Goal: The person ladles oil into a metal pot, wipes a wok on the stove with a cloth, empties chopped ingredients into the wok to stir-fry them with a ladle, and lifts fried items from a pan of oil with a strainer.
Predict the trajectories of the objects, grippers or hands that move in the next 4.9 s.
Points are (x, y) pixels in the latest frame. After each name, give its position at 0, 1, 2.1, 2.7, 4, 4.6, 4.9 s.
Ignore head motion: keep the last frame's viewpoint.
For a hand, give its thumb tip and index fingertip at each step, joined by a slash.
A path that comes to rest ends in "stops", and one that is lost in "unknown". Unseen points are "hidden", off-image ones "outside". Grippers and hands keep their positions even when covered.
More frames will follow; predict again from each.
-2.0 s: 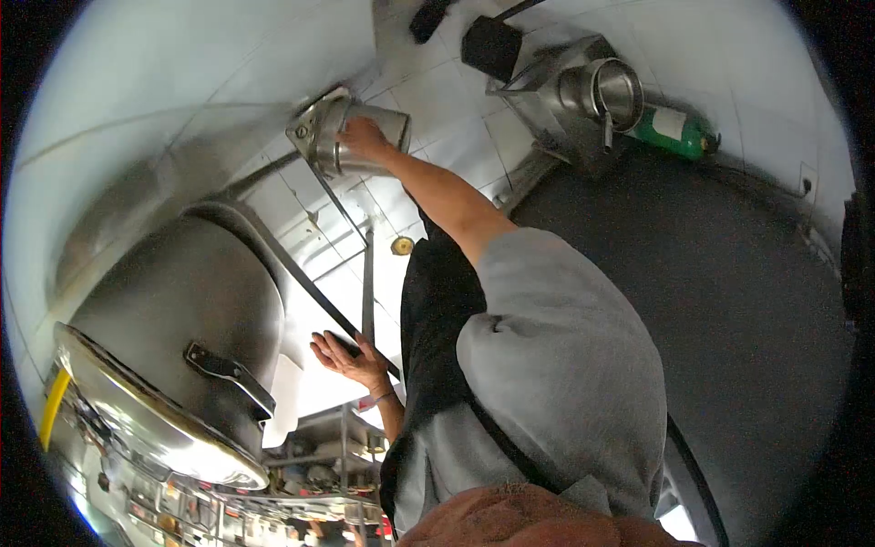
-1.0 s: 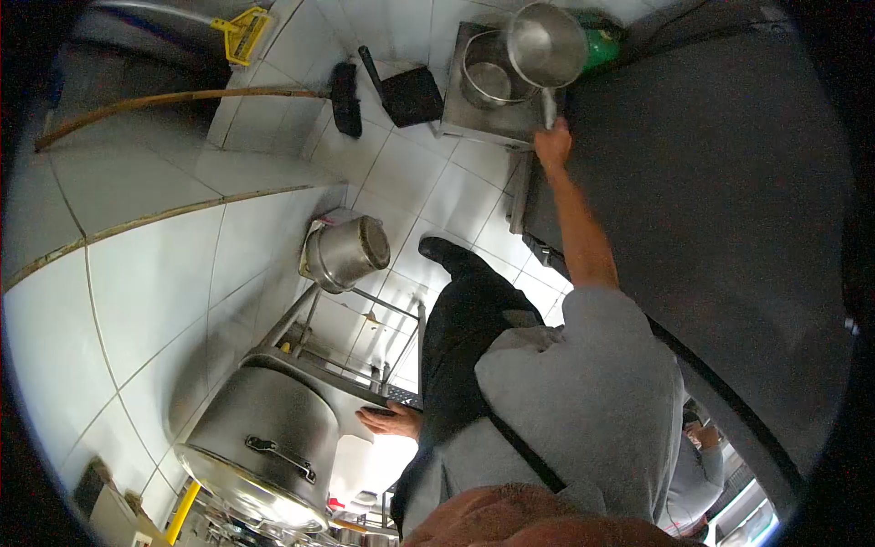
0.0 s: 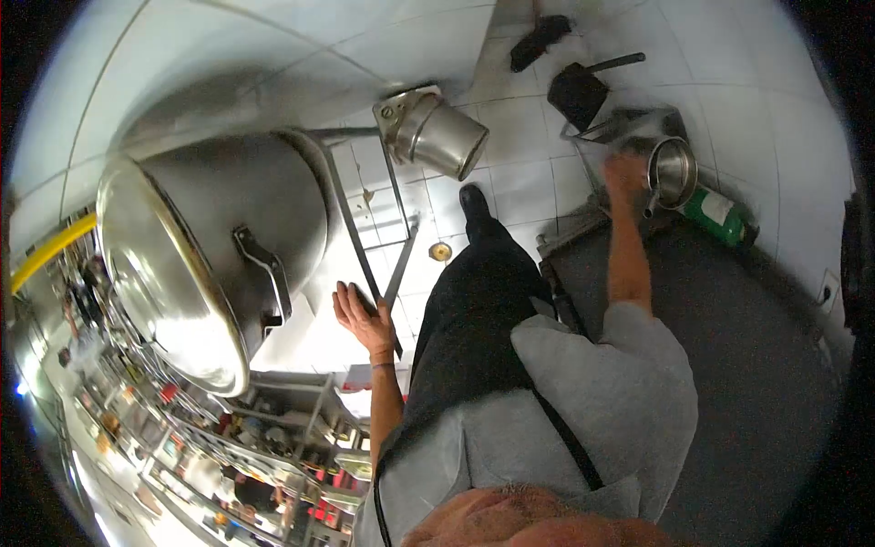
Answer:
deep steel pot: (440, 137) (450, 147) (478, 173) (479, 177) (384, 338) (321, 433) (297, 474)
left hand: (378, 301)/(351, 285) (376, 298)/(348, 285) (374, 296)/(348, 284) (377, 311)/(349, 299) outside outside (368, 521)/(364, 521)
right hand: (611, 156)/(623, 154) (424, 116)/(437, 105) (508, 170)/(514, 167) (512, 172)/(515, 169) (394, 334)/(390, 332) (308, 425)/(304, 426) (285, 464)/(281, 466)

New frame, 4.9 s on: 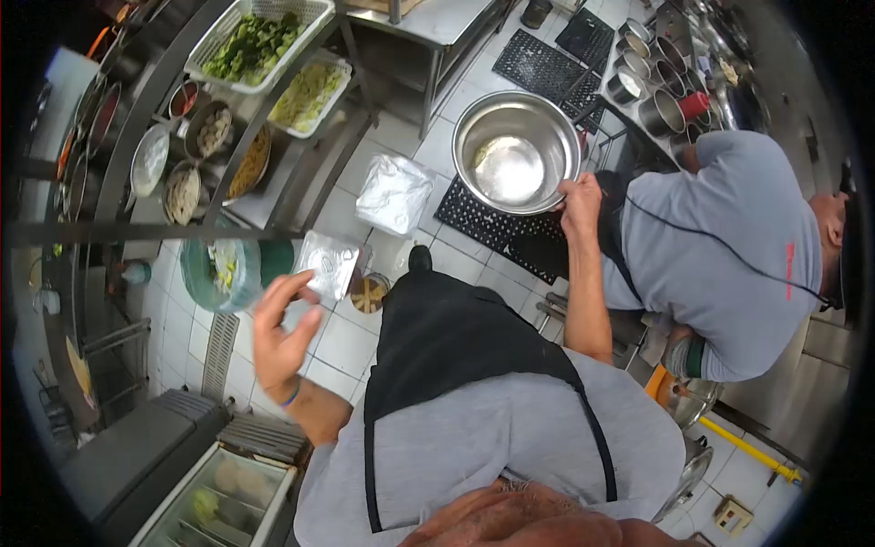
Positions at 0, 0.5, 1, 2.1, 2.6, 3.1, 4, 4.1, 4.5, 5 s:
deep steel pot: (517, 152) (550, 43) (567, 27) outside outside outside outside outside outside outside
left hand: (320, 313)/(312, 276) (429, 120)/(429, 97) (510, 14)/(504, 6) outside outside outside outside outside outside outside
right hand: (561, 183)/(573, 181) (592, 71)/(603, 71) (597, 45)/(604, 46) (613, 1)/(618, 2) outside outside outside outside outside outside

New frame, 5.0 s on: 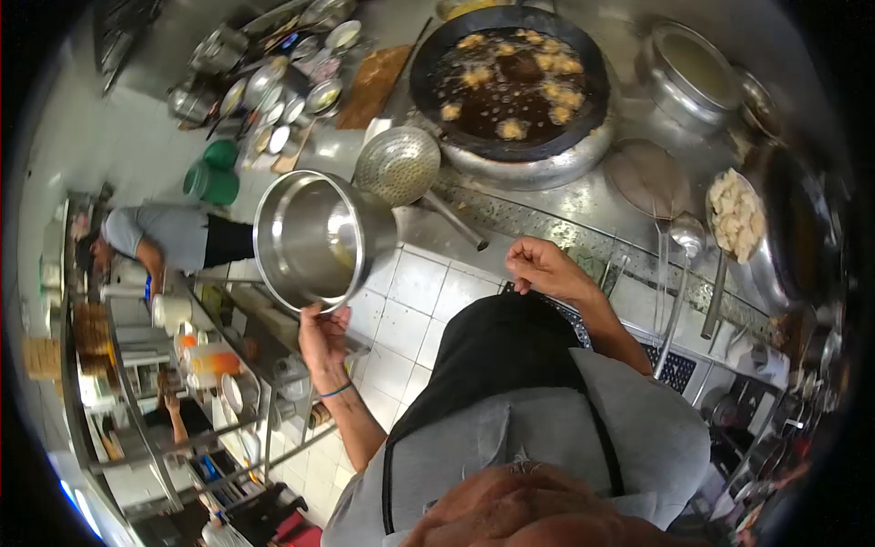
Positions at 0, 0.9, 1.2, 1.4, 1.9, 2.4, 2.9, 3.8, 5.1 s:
deep steel pot: (321, 242) (332, 70) (404, 57) (544, 77) (692, 136) (680, 140) stops
fine mesh strainer with wire handle: (648, 179) (649, 180) (645, 193) (622, 215) stops
large perforated steel skimmer: (736, 217) (736, 217) (736, 217) (736, 217) (736, 217) (736, 217) (742, 236) outside outside
heap of pale fried food pieces: (737, 215) (737, 215) (737, 215) (737, 215) (737, 215) (737, 215) (749, 240) outside outside
left hand: (312, 307)/(320, 304) (284, 132)/(294, 125) (316, 111)/(323, 107) (429, 99)/(429, 100) (672, 136)/(665, 141) (683, 171)/(669, 171) (641, 287)/(652, 281) (688, 368)/(694, 370) (669, 501)/(671, 499)
right hand: (509, 264)/(509, 266) (658, 297)/(662, 290) (642, 305)/(662, 289) (603, 338)/(621, 322) (624, 381)/(635, 367) (728, 324)/(719, 314) (713, 316)/(711, 323) outside outside

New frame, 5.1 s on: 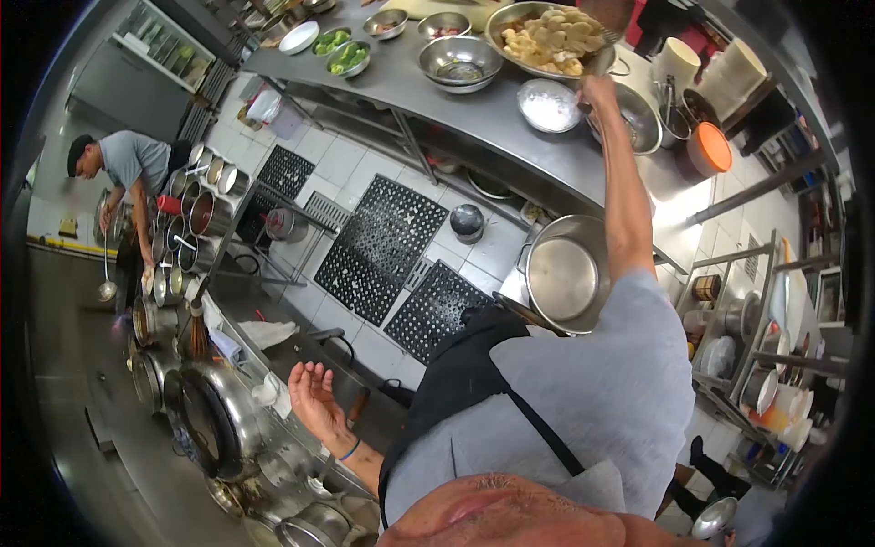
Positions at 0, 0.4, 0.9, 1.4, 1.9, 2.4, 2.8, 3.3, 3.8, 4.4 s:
large perforated steel skimmer: (602, 16) (575, 52) (336, 237) (262, 429) (274, 473) stops
heap of pale fried food pieces: (565, 33) (529, 47) (529, 47) hidden hidden hidden hidden hidden hidden hidden
white cloth: (271, 392) (271, 392) (271, 392) (271, 392) (271, 392) (271, 392) (271, 392) (260, 397) (244, 402) (203, 401)
long steel ladle: hidden hidden hidden hidden hidden hidden hidden (185, 319) (173, 330) (153, 331)
left hand: (302, 374)/(300, 367) (346, 394)/(345, 390) (401, 407)/(394, 404) (415, 460)/(419, 457) (425, 466)/(446, 462) (396, 482)/(417, 482) (318, 426)/(334, 427) (258, 383)/(270, 408) (232, 406)/(245, 409) (202, 417)/(197, 402)
right hand: (581, 82)/(582, 82) (565, 141)/(570, 137) (440, 283)/(431, 274) (319, 409)/(313, 407) (293, 454)/(297, 452) (279, 410)/(286, 409) (284, 303)/(287, 305) (241, 307)/(240, 309) (206, 284)/(196, 285) (181, 292)/(182, 292)

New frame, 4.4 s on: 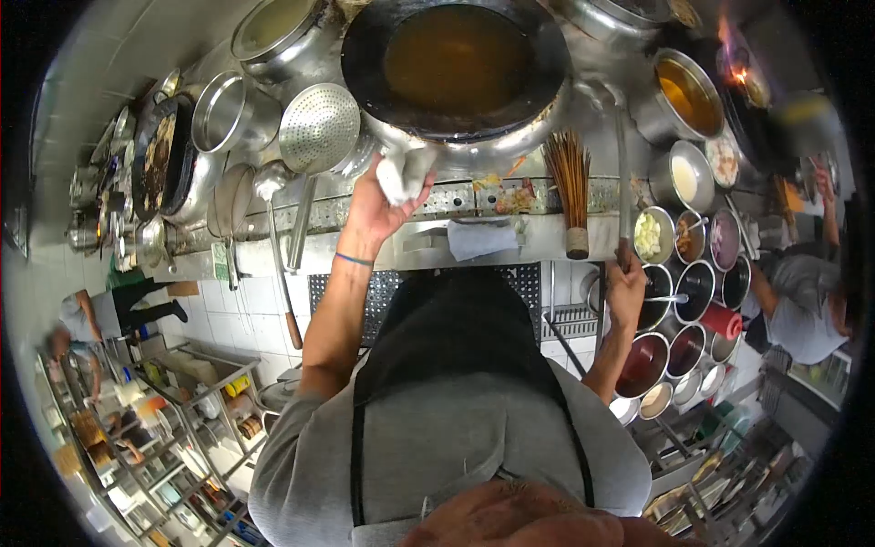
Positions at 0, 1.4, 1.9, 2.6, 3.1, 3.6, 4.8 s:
white cloth: (405, 174) (445, 144) (399, 159) (289, 156) (249, 163) (228, 164) (197, 149)
long steel ladle: (622, 164) outside outside outside (194, 17) (183, 21) (160, 17)
black wok with loop handles: (455, 64) (453, 58) (406, 62) (292, 65) (268, 73) (258, 69) (235, 43)
left hand: (378, 152)/(415, 153) (442, 128)/(446, 126) (391, 138)/(395, 141) (271, 143)/(277, 142) (234, 152)/(238, 154) (219, 154)/(215, 159) (184, 143)/(196, 138)
right hand: (612, 262)/(617, 251) outside outside outside (175, 16)/(178, 6) (156, 27)/(161, 15) (125, 37)/(126, 26)

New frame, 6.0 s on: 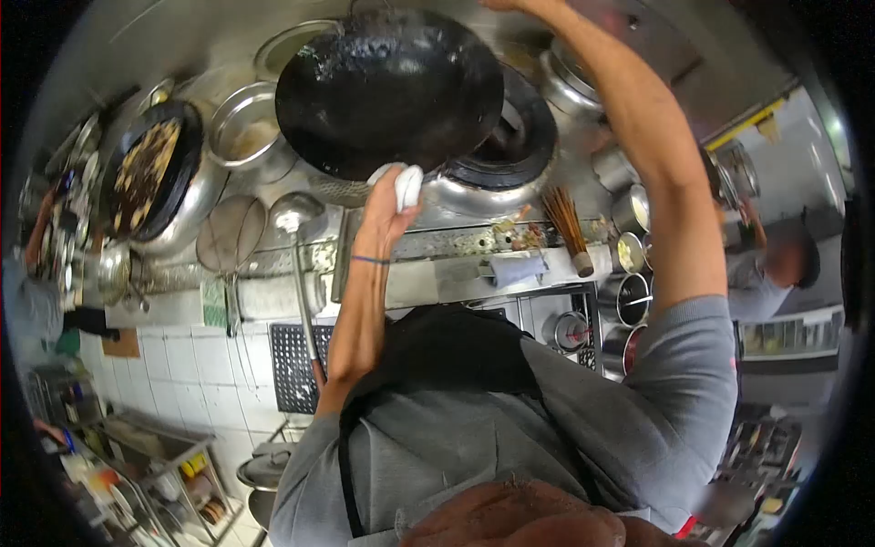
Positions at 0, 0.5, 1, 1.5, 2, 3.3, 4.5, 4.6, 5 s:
white cloth: hidden (489, 196) (494, 181) (497, 180) (492, 178) (452, 175) (464, 159) (462, 158) (458, 185)
long steel ladle: hidden (628, 73) (615, 84) (643, 101) (601, 170) (608, 148) (617, 182) (617, 182) (629, 215)
black wok with loop handles: hidden (504, 119) (505, 112) (500, 115) (496, 122) (498, 106) (535, 111) (533, 110) (510, 120)

